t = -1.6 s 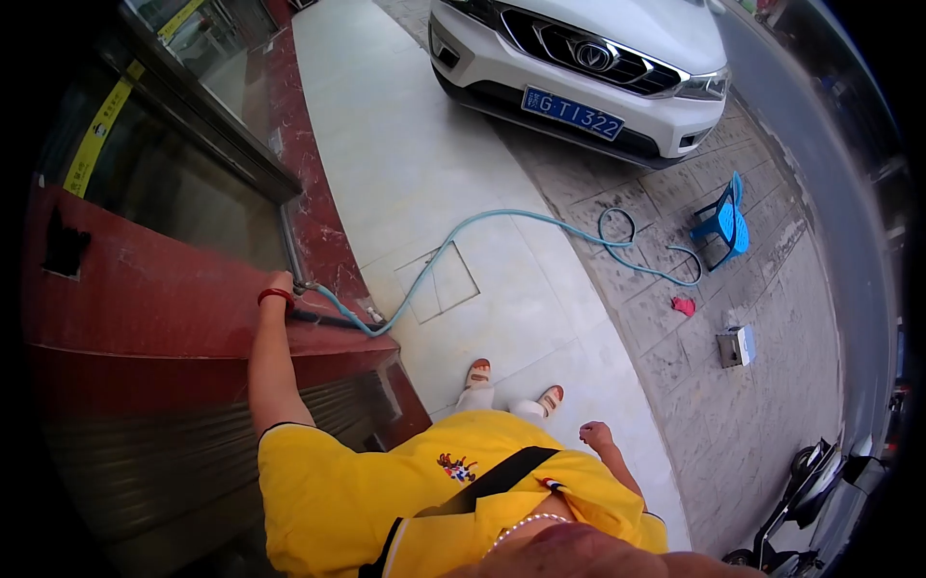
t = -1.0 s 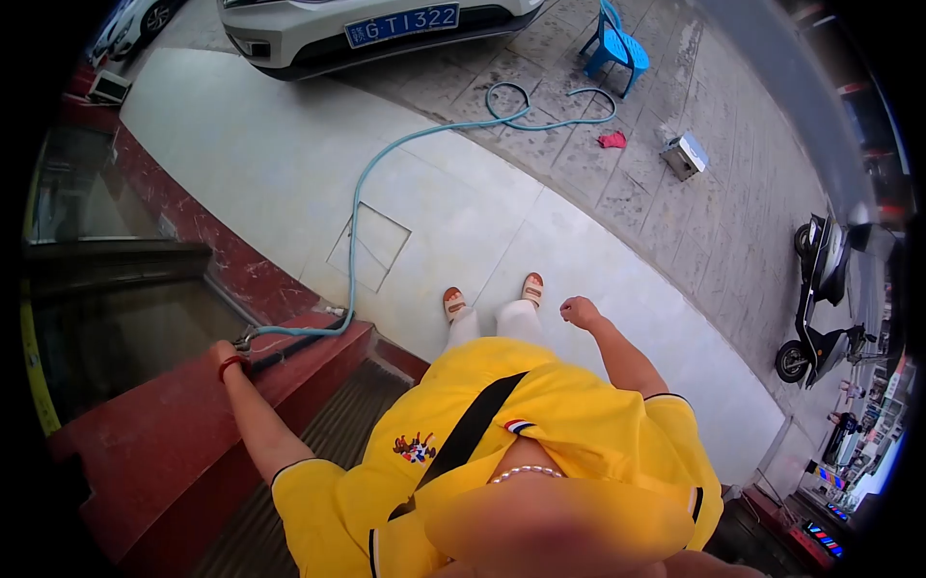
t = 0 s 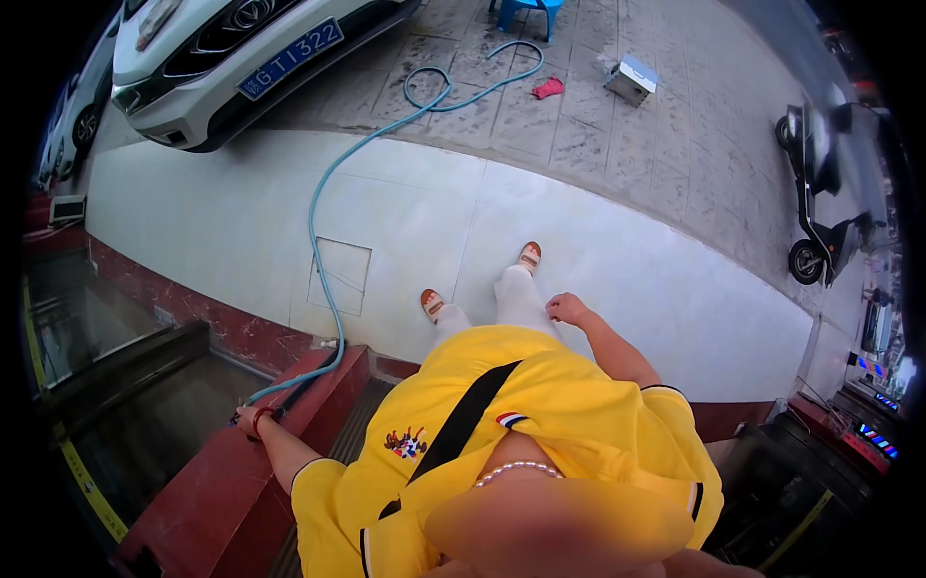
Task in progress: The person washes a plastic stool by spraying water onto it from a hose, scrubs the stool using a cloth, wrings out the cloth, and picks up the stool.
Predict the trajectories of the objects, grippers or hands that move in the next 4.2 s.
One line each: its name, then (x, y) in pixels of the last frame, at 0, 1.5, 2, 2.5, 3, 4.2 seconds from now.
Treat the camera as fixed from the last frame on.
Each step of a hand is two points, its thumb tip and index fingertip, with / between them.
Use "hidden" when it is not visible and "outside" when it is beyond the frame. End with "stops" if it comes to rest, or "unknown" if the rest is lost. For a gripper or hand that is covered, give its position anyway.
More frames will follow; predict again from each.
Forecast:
light blue water hose: (524, 74) (524, 74) (524, 74) (524, 74) (524, 74) (563, 54)
left hand: (239, 408)/(248, 414) (598, 87)/(598, 90) (640, 64)/(642, 68) (639, 31)/(640, 34) (587, 16)/(587, 19) (574, 52)/(571, 54)
right hand: (549, 310)/(548, 312) (678, 129)/(678, 131) (694, 87)/(692, 92) (681, 27)/(680, 31) (673, 18)/(673, 23) (586, 30)/(586, 35)

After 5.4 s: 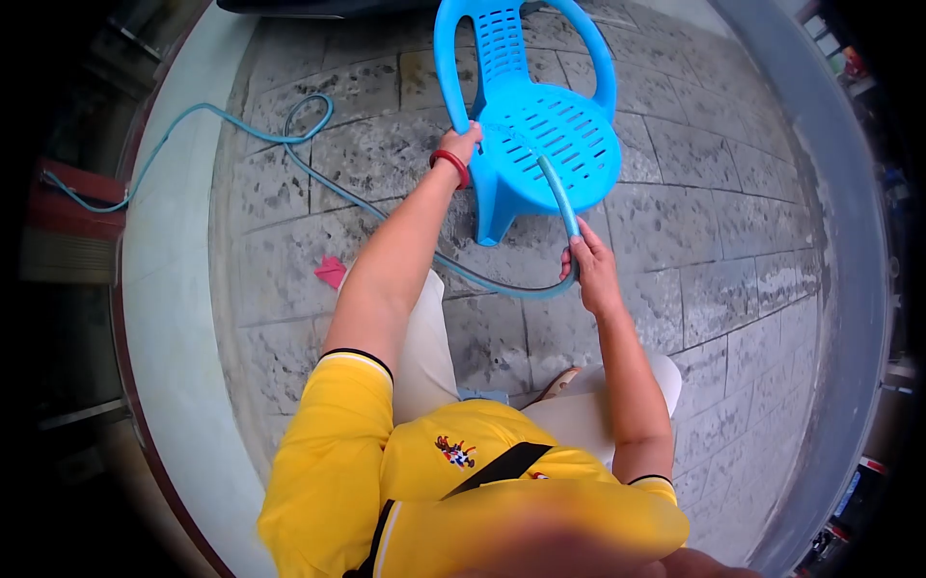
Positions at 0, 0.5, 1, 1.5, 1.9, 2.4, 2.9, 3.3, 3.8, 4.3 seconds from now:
blue plastic chair-style stool: (538, 130) (576, 136) (606, 129) (603, 133) (603, 177) (597, 193) (619, 207) (651, 220) (663, 217) (660, 216)
light blue water hose: (570, 231) (571, 232) (594, 244) (594, 253) (585, 262) (616, 261) (643, 265) (594, 269) (559, 285) (582, 291)
left hand: (483, 128)/(473, 131) (543, 124)/(536, 131) (587, 84)/(583, 80) (520, 182)/(515, 172) (518, 251)/(514, 238) (462, 201)/(444, 206) (488, 209)/(478, 214) (542, 219)/(529, 220) (562, 205)/(559, 206) (557, 200)/(551, 198)
right hand: (574, 238)/(572, 219) (578, 240)/(576, 218) (600, 253)/(604, 237) (602, 262)/(607, 251) (594, 268)/(600, 253) (630, 265)/(633, 252) (656, 265)/(659, 255) (608, 271)/(613, 256) (575, 288)/(574, 274) (592, 295)/(587, 289)

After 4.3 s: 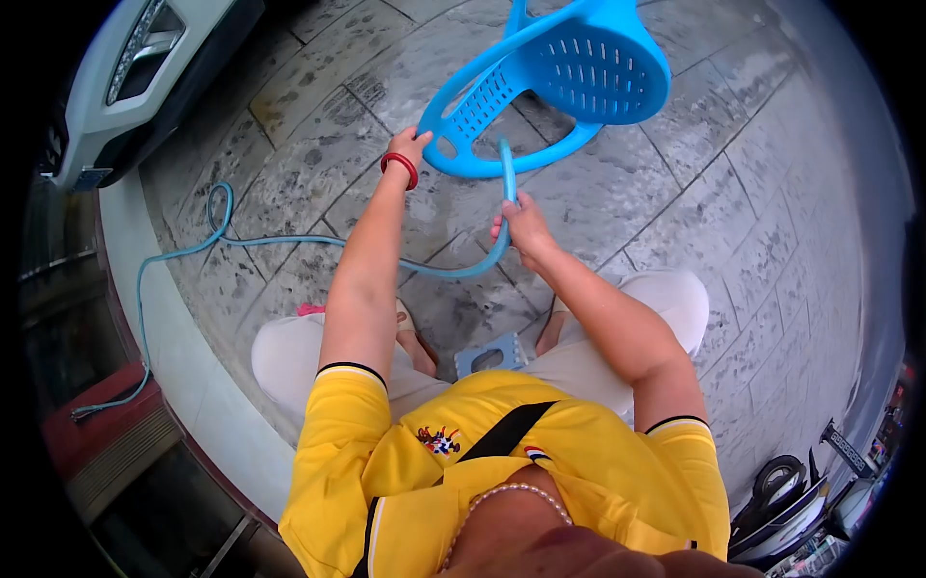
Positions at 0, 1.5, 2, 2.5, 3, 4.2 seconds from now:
blue plastic chair-style stool: (557, 72) (506, 59) (425, 41) (411, 74) (425, 82) (483, 84)
light blue water hose: (509, 202) (532, 149) (516, 183) (492, 181) (497, 149) (504, 191)
left hand: (428, 133)/(425, 134) (418, 85)/(409, 89) (392, 107)/(389, 102) (414, 177)/(414, 172) (425, 202)/(425, 196) (490, 207)/(487, 180)
right hand: (505, 208)/(502, 203) (529, 153)/(535, 133) (513, 188)/(519, 167) (487, 188)/(491, 163) (492, 150)/(496, 124) (500, 200)/(501, 180)

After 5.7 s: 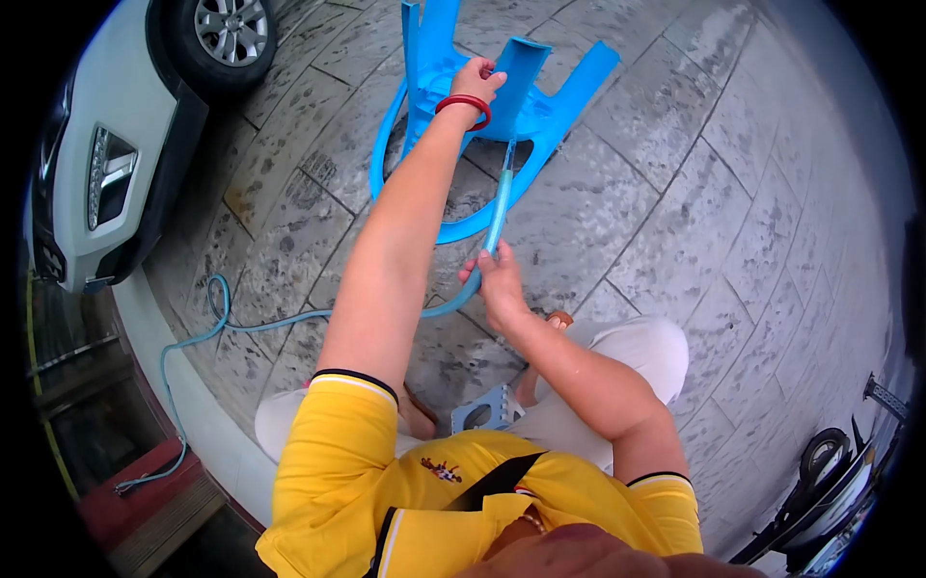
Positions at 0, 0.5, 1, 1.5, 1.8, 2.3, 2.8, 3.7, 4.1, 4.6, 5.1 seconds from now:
blue plastic chair-style stool: (495, 116) (489, 124) (406, 171) (388, 182) (387, 187) (365, 185) (341, 193) (334, 201) (336, 194) (321, 195) (337, 181)
light blue water hose: (492, 246) (487, 245) (447, 278) (418, 271) (431, 273) (479, 260) (443, 283) (393, 312) (411, 274) (422, 268) (438, 275)
left hand: (508, 77)/(494, 67) (474, 81)/(476, 71) (323, 161)/(327, 149) (426, 259)/(387, 243) (424, 266)/(426, 273) (348, 273)/(355, 265) (305, 289)/(311, 284) (302, 292)/(309, 285) (307, 285)/(320, 280) (286, 267)/(282, 260) (364, 226)/(324, 217)
right hand: (482, 251)/(485, 240) (478, 250)/(482, 238) (439, 279)/(438, 269) (410, 279)/(410, 260) (425, 281)/(423, 262) (470, 263)/(471, 248) (438, 287)/(437, 281) (389, 322)/(384, 306) (406, 281)/(406, 262) (417, 278)/(417, 259) (434, 285)/(435, 269)

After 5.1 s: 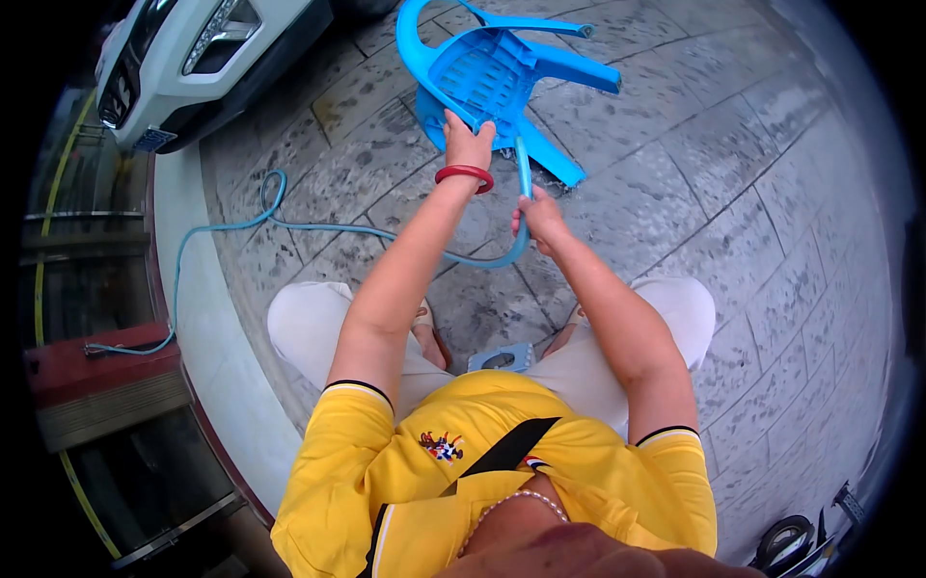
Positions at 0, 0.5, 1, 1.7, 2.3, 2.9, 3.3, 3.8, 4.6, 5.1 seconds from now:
blue plastic chair-style stool: (477, 84) (511, 69) (508, 73) (473, 114) (486, 113) (487, 112) (481, 106) (482, 110) (505, 83) (505, 86)
light blue water hose: (525, 194) (528, 190) (515, 184) (517, 174) (522, 183) (513, 191) (512, 190) (510, 210) (527, 180) (550, 175)
left hand: (486, 124)/(450, 109) (518, 120)/(487, 77) (495, 110)/(473, 82) (445, 205)/(440, 200) (485, 165)/(488, 149) (450, 87)/(428, 83) (443, 129)/(420, 127) (499, 74)/(492, 23) (457, 114)/(449, 112) (509, 134)/(518, 144)
right hand: (522, 199)/(523, 190) (523, 197)/(527, 181) (511, 189)/(516, 169) (513, 179)/(518, 161) (517, 186)/(520, 172) (508, 194)/(512, 183) (507, 194)/(511, 184) (505, 214)/(510, 201) (521, 185)/(532, 164) (545, 176)/(560, 160)

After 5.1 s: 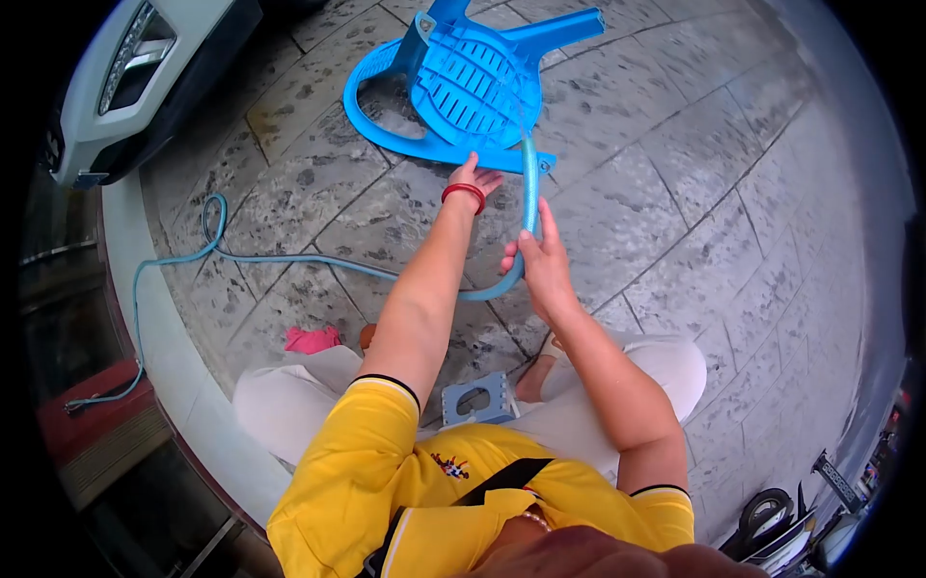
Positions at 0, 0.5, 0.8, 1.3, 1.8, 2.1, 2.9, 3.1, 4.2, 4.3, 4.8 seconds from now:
blue plastic chair-style stool: (466, 90) (426, 91) (392, 115) (448, 131) (510, 111) (561, 86) (537, 110) (517, 134) (421, 161) (413, 166) (368, 209)
light blue water hose: (528, 228) (509, 244) (483, 251) (501, 269) (502, 251) (525, 244) (520, 248) (521, 252) (484, 284) (469, 297) (400, 292)
left hand: (471, 150)/(482, 159) (381, 145)/(383, 139) (336, 161)/(332, 162) (424, 122)/(417, 123) (441, 101)/(402, 76) (527, 114)/(509, 80) (489, 113)/(472, 89) (493, 144)/(466, 110) (433, 229)/(412, 198) (429, 253)/(419, 239) (395, 309)/(411, 306)
right hand: (523, 235)/(539, 205) (508, 247)/(521, 217) (478, 261)/(484, 224) (497, 272)/(503, 234) (499, 262)/(506, 224) (521, 250)/(534, 219) (515, 254)/(529, 225) (517, 257)/(527, 233) (476, 297)/(485, 256) (462, 309)/(469, 269) (401, 268)/(399, 261)

